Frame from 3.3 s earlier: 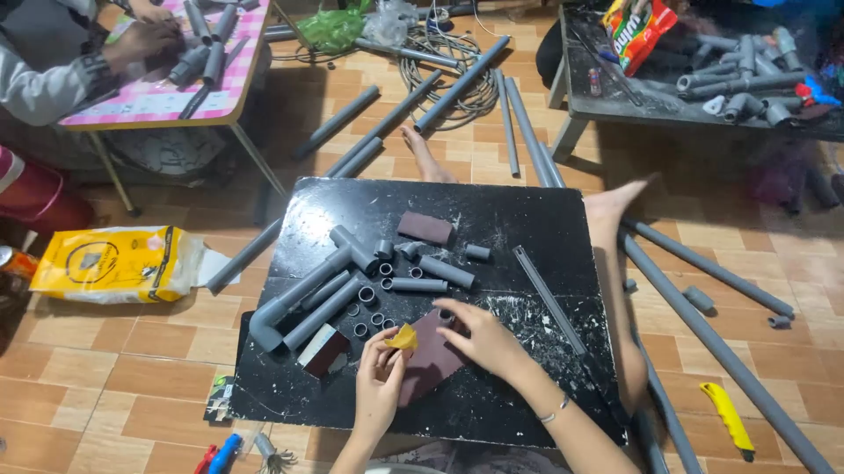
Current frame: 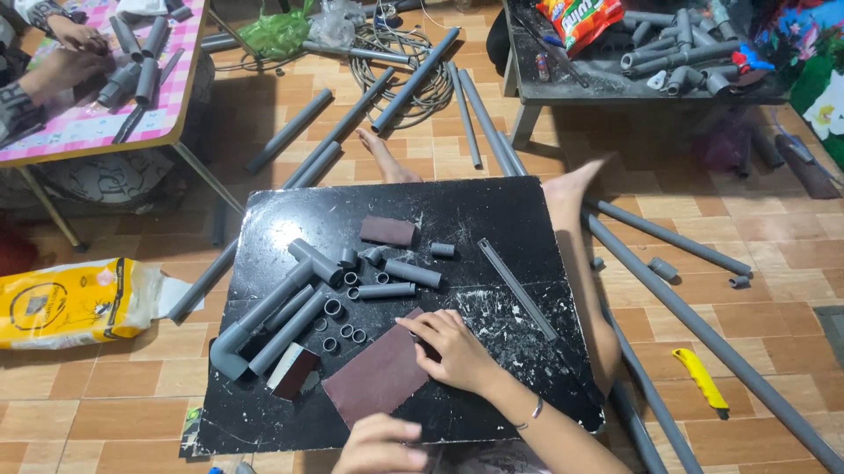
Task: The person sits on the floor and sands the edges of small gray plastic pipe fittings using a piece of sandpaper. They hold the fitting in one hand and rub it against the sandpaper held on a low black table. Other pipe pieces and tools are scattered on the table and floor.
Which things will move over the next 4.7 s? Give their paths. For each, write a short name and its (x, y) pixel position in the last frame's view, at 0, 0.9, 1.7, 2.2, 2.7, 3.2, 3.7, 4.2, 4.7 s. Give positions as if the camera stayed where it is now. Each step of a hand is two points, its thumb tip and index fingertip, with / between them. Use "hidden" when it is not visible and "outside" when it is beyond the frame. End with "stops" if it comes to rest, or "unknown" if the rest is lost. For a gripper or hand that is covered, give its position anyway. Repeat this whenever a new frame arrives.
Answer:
small gray pipe ring: (418, 334) (417, 321) (417, 322) (419, 321) (416, 324) (418, 317) (419, 327) (418, 324) (413, 335)
yellow potato chip: hidden (456, 468) hidden hidden hidden (360, 351) stops
left hand: (414, 462)/(418, 461) outside/(441, 470) unknown
right hand: (422, 349)/(400, 321) (421, 339)/(408, 303) (422, 337)/(407, 309) (423, 338)/(411, 304) (419, 340)/(407, 305) (419, 334)/(406, 304) (421, 334)/(406, 309) (417, 338)/(405, 313) (413, 350)/(400, 323)

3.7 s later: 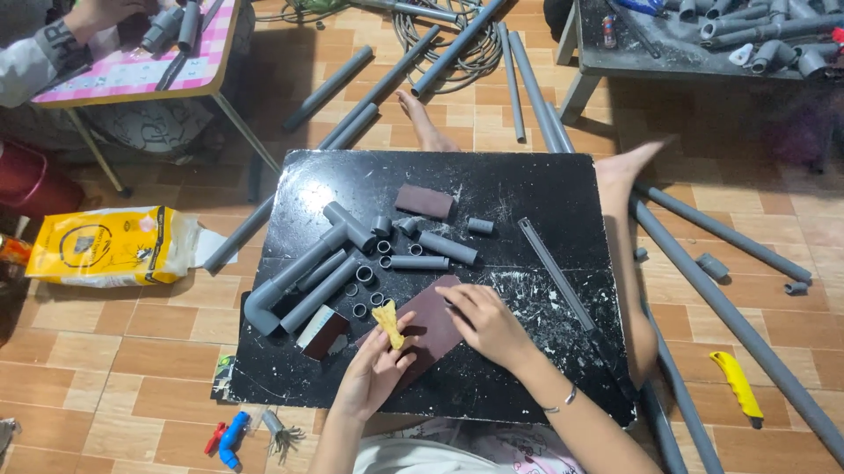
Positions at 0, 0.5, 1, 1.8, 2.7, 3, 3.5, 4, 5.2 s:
small gray pipe ring: (451, 307) (450, 303) (444, 314) (441, 313) (435, 317) (448, 318) (436, 325) (442, 320) (445, 320)
right hand: (452, 313)/(439, 287) (447, 317)/(437, 291) (443, 329)/(432, 301) (440, 326)/(428, 300) (433, 322)/(418, 299) (444, 324)/(430, 304) (436, 329)/(422, 307) (442, 329)/(425, 306) (443, 330)/(427, 308)

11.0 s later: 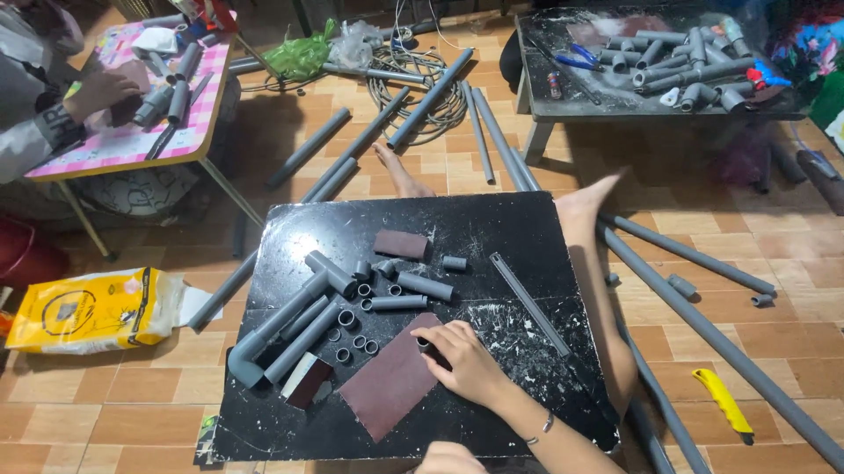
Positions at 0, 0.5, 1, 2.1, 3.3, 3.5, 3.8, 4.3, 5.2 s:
small gray pipe ring: (423, 342) (423, 343) (423, 344) (422, 340) (438, 323) (436, 323) (419, 353) (454, 303) (458, 298)
large maroon sandpaper sheet: (393, 377) (393, 377) (393, 377) (393, 377) (401, 353) (403, 355) (411, 354) (418, 358) (422, 360)
right hand: (428, 359)/(415, 333) (427, 358)/(414, 333) (426, 360)/(414, 335) (427, 355)/(413, 330) (439, 336)/(429, 310) (442, 336)/(429, 306) (426, 357)/(407, 339) (455, 314)/(449, 290) (460, 308)/(454, 286)

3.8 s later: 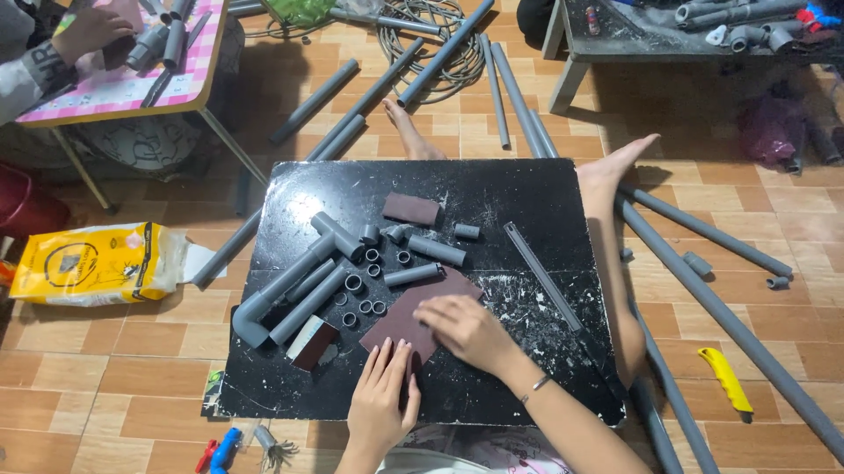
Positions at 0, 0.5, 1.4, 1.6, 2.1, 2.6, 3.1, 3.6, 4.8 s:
small gray pipe ring: (427, 323) (465, 274) (470, 269) (440, 294) (439, 295) (442, 289) (443, 294) stops
left hand: (411, 381)/(406, 345) (411, 384)/(410, 355) (410, 384)/(410, 362) (410, 384)/(409, 362) (410, 382)/(409, 362) (409, 381)/(407, 352) (408, 381)/(409, 361) stops
right hand: (435, 327)/(416, 309) (466, 285)/(461, 260) (471, 279)/(467, 256) (439, 309)/(434, 286) (439, 309)/(434, 280) (440, 304)/(438, 274) (443, 307)/(435, 282) (455, 308)/(441, 285) (443, 304)/(439, 282)

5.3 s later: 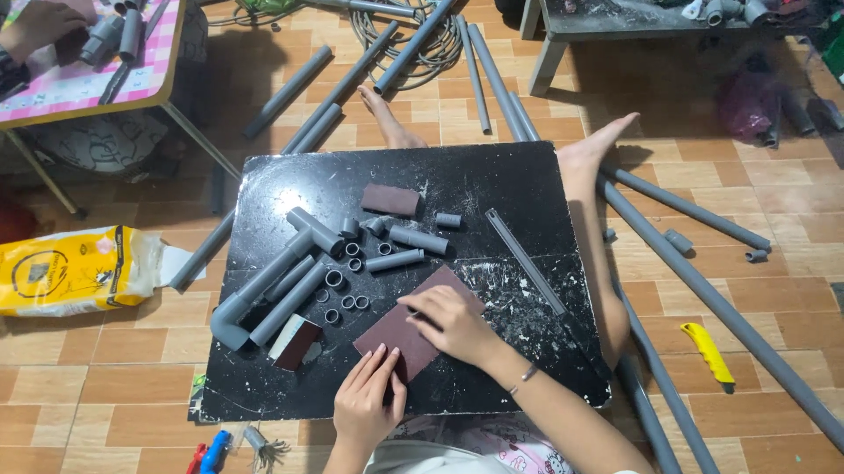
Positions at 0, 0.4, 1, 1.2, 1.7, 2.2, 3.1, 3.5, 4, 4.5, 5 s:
small gray pipe ring: (414, 311) (417, 315) (431, 284) (430, 302) (412, 321) (410, 319) (436, 295) (436, 291) (441, 288) (428, 306) (437, 292)
left hand: (393, 375)/(394, 355) (394, 377)/(395, 356) (395, 377)/(396, 357) (393, 378)/(395, 358) (393, 378)/(395, 357) (393, 377)/(396, 357) (438, 350)/(406, 303) (428, 346)/(409, 307) stops
right hand: (414, 321)/(403, 302) (410, 320)/(404, 303) (425, 290)/(419, 273) (424, 308)/(420, 295) (411, 326)/(399, 313) (413, 322)/(397, 306) (430, 302)/(425, 290) (430, 300)/(426, 282) (433, 297)/(430, 273) (422, 319)/(417, 302) (430, 301)/(427, 285)

